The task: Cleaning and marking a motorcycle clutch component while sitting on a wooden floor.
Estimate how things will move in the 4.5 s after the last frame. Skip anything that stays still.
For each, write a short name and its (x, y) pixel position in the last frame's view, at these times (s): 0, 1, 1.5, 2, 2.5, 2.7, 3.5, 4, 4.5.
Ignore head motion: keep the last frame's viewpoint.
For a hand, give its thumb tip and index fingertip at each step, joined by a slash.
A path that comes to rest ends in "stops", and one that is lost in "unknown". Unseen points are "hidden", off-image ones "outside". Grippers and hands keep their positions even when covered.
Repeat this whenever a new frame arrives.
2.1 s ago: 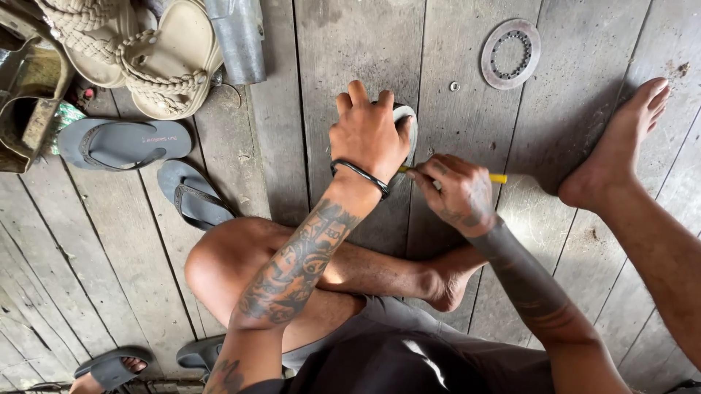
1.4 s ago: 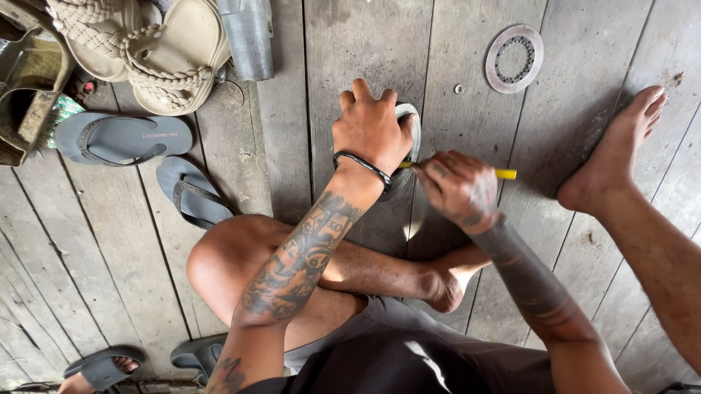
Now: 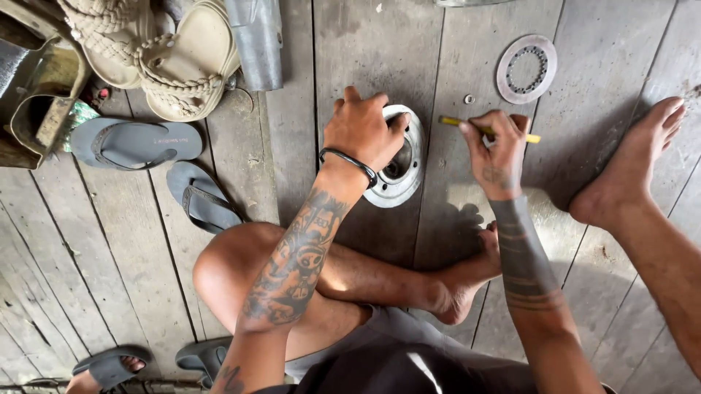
round finned metal clutch part: (388, 155) (395, 151) (394, 154) (395, 151) (395, 150) (389, 152) (370, 154) (369, 151) (371, 149)
thin yellow-handled brush: (490, 129) (474, 160) (466, 171) (477, 157) (474, 150) (452, 159) (485, 142) (420, 158) (440, 188)
left hand: (401, 120)/(384, 112) (412, 124)/(390, 120) (411, 128)/(392, 124) (411, 127)/(393, 120) (414, 124)/(396, 115) (407, 123)/(394, 106) (391, 85)/(378, 90) (385, 78)/(375, 90) (373, 64)/(371, 88)
right hand: (459, 124)/(468, 127) (437, 155)/(445, 163) (430, 164)/(437, 170) (441, 153)/(449, 162) (443, 150)/(450, 157) (421, 164)/(428, 166) (459, 134)/(463, 132) (410, 145)/(408, 150) (430, 181)/(430, 183)

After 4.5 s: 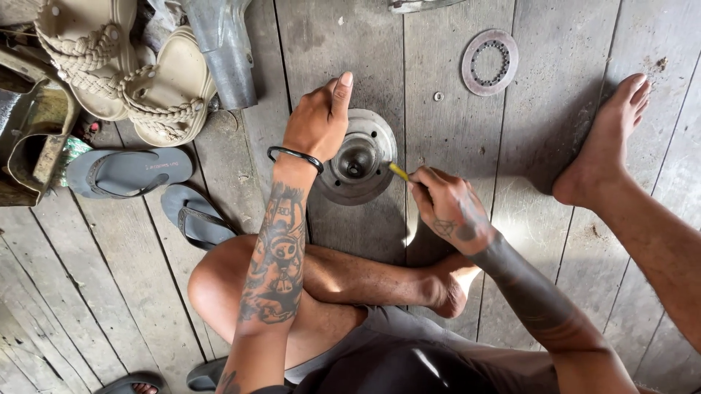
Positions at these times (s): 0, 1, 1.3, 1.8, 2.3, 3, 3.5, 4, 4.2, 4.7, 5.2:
round finned metal clutch part: (354, 156) (350, 156) (344, 167) (341, 150) (354, 117) (361, 131) (360, 123) stops
thin yellow-handled brush: (424, 189) (385, 146) (431, 224) (537, 303) (508, 215) (471, 100) (416, 91) (438, 94) (436, 89) (441, 96) (442, 109)
left hand: (347, 78)/(350, 101) (332, 85)/(334, 97) (328, 88)/(337, 84) (337, 125)/(324, 110) (320, 103)/(306, 105) (316, 98)/(321, 101) (327, 97)/(336, 110) (323, 100)/(330, 111) (326, 99)/(334, 108) stops
right hand: (414, 184)/(414, 186) (379, 145)/(380, 146) (422, 224)/(426, 217) (519, 305)/(523, 293) (547, 307)/(532, 233) (433, 116)/(430, 111) (386, 99)/(386, 100) (406, 90)/(411, 86) (410, 83)/(415, 80) (412, 96)/(414, 91) (414, 108)/(412, 104)

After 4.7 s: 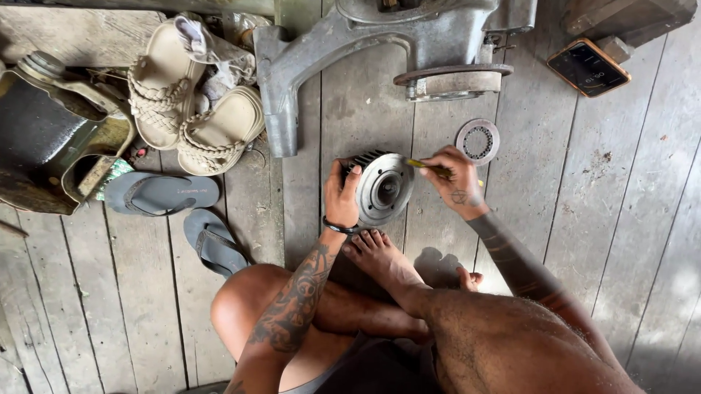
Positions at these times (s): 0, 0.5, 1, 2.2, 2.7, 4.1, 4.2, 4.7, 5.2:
thin yellow-handled brush: (444, 172) (443, 182) (441, 173) (411, 180) (422, 175) (416, 178) (429, 165) (440, 162) (417, 179)
left hand: (357, 164)/(359, 171) (357, 164)/(360, 170) (363, 165)/(363, 167) (344, 168)/(345, 158) (342, 167)/(347, 153) (344, 165)/(349, 151) (344, 166)/(352, 151) (344, 170)/(354, 153) (342, 168)/(343, 158)
right hand: (420, 168)/(422, 164) (421, 178)/(420, 174) (420, 177)/(418, 171) (387, 183)/(385, 186) (397, 179)/(397, 182) (395, 181)/(387, 181) (410, 167)/(405, 167) (419, 158)/(413, 155) (394, 187)/(390, 185)

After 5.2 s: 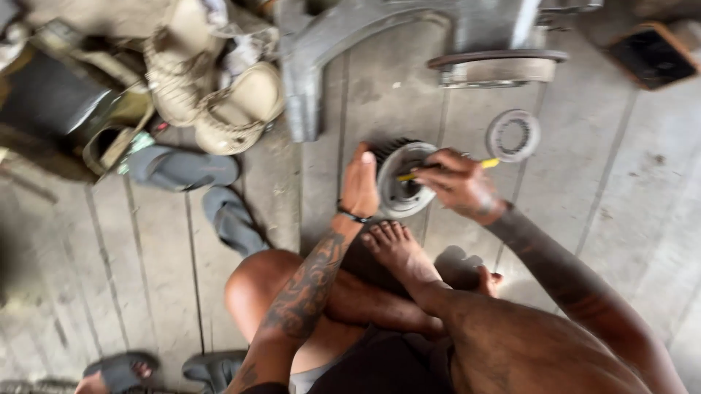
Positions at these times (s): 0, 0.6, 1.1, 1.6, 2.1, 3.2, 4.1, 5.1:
thin yellow-handled brush: (447, 171) (456, 181) (466, 206) (467, 198) (477, 193) (457, 170) (463, 187) (462, 173)
left hand: (368, 153)/(369, 142) (364, 154)/(373, 150) (384, 159)/(376, 163) (386, 154)/(382, 159) (385, 152)/(377, 153) (383, 149)/(380, 158) (393, 152)/(384, 158) (393, 153)/(385, 160)
right hand: (421, 177)/(417, 175) (431, 180)/(429, 178) (436, 196)/(435, 194) (444, 191)/(441, 189) (456, 188)/(456, 184) (448, 158)/(449, 160) (454, 177)/(458, 180) (451, 164)/(455, 163)

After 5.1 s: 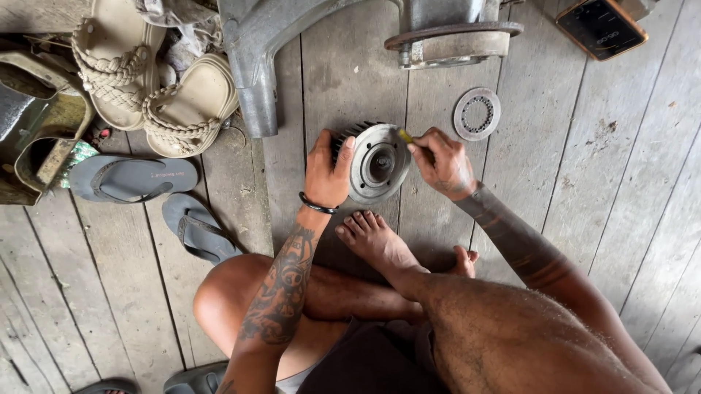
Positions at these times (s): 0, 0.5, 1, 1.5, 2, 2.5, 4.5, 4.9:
round finned metal clutch part: (375, 162) (375, 162) (375, 161) (374, 161) (376, 157) (374, 154) (339, 117) (339, 117)
thin yellow-handled brush: (423, 152) (425, 154) (436, 156) (432, 146) (444, 141) (438, 159) hidden hidden
right hand: (412, 144)/(415, 143) (414, 147)/(417, 147) (427, 148)/(430, 150) (423, 137)/(425, 138) (433, 132)/(438, 131) (426, 154)/(431, 153) unknown

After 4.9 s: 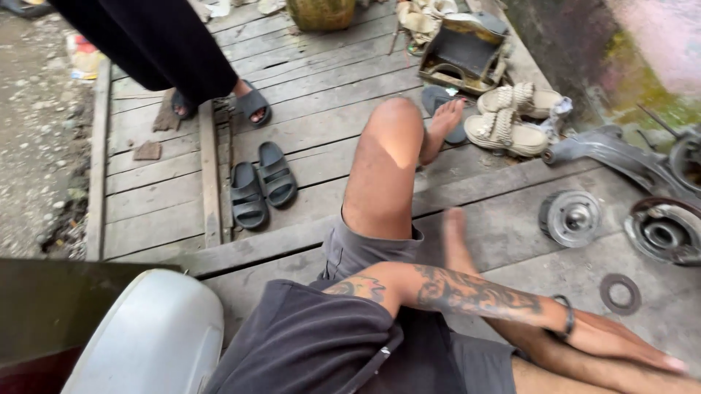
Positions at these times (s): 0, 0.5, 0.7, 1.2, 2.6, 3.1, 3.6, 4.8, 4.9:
round finned metal clutch part: (571, 219) (571, 219) (571, 219) (571, 219) (615, 152) (617, 154) (610, 155) stops
thin yellow-handled brush: hidden outside (673, 385) (582, 220) (563, 206) (566, 207) (557, 199) (578, 204) (574, 205)

